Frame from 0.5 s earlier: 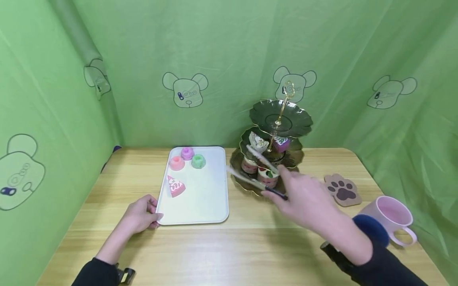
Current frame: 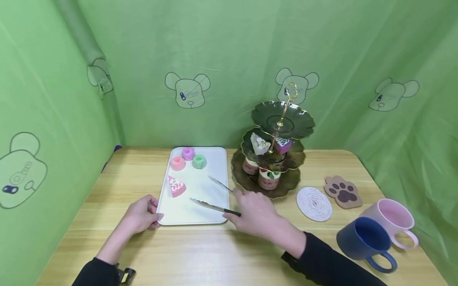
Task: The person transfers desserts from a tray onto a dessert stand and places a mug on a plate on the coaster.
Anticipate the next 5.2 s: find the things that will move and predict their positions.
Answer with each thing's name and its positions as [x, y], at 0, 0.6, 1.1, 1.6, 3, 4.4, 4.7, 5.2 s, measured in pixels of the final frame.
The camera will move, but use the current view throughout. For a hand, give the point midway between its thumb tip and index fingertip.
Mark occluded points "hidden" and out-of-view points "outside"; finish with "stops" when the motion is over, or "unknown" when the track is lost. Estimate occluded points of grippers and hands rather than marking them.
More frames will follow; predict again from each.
metal tongs with black handle: [223, 200] [203, 201] [189, 195] [190, 193] [282, 178] [292, 167] [300, 166] [274, 185]
pink cake slice: [176, 187] [176, 187] [176, 187] [176, 185] [261, 160] [278, 154] stops
right hand: [231, 205] [210, 203] [199, 200] [199, 198] [290, 190] [304, 180] [313, 182] [283, 194]

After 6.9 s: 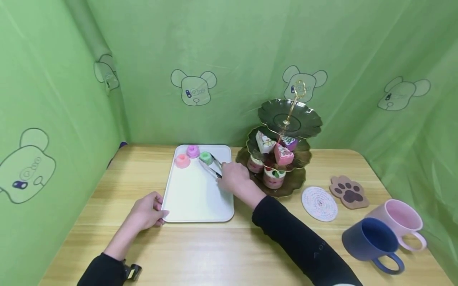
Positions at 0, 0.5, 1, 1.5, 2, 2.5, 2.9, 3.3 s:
metal tongs with black handle: [216, 169] [218, 171] [228, 176] [261, 174] [325, 149] [333, 127] [322, 122] [320, 122]
green mini bundt cake: [205, 158] [208, 159] [212, 166] [236, 156] [295, 127] [309, 113] [302, 111] [301, 111]
right hand: [223, 176] [226, 177] [235, 185] [271, 189] [334, 158] [339, 134] [329, 127] [327, 127]

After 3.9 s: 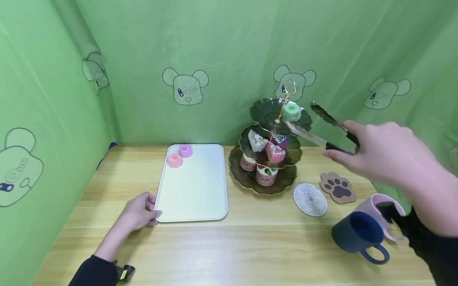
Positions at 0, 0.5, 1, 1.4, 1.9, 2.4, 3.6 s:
metal tongs with black handle: hidden [266, 188] [219, 184] [212, 177] [199, 163] [194, 159] [215, 162]
purple mini bundt cake: [185, 150] [185, 150] [185, 150] [185, 150] [185, 150] [184, 149] [201, 151]

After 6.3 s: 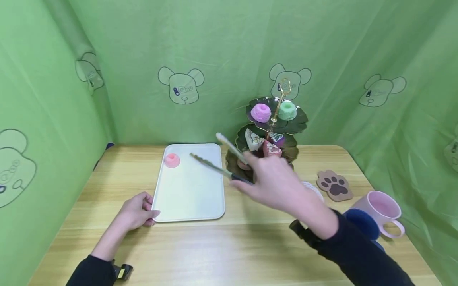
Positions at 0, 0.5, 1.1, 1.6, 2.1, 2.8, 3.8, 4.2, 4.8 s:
metal tongs with black handle: [230, 164] [203, 182] [186, 171] [183, 168] [184, 167] [198, 169] [284, 134] [301, 130] [302, 127]
pink mini bundt cake: [172, 160] [172, 160] [172, 160] [173, 158] [174, 159] [185, 162] [262, 113] [280, 114] [281, 119]
right hand: [237, 175] [212, 191] [196, 176] [193, 175] [194, 174] [207, 178] [292, 144] [308, 134] [310, 131]

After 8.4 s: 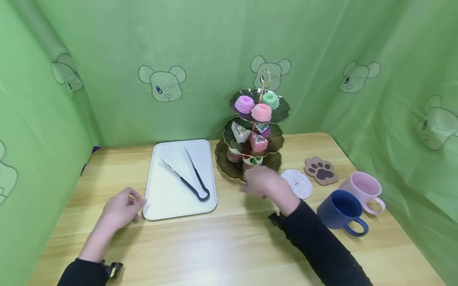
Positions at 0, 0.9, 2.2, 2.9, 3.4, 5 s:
round white woven coaster: [298, 184] [293, 189] [227, 202] [236, 216] [237, 221] [237, 221]
left hand: [146, 199] [185, 172] [215, 194] [224, 210] [224, 215] [160, 206]
right hand: [246, 188] [291, 181] [241, 191] [249, 208] [250, 211] unknown

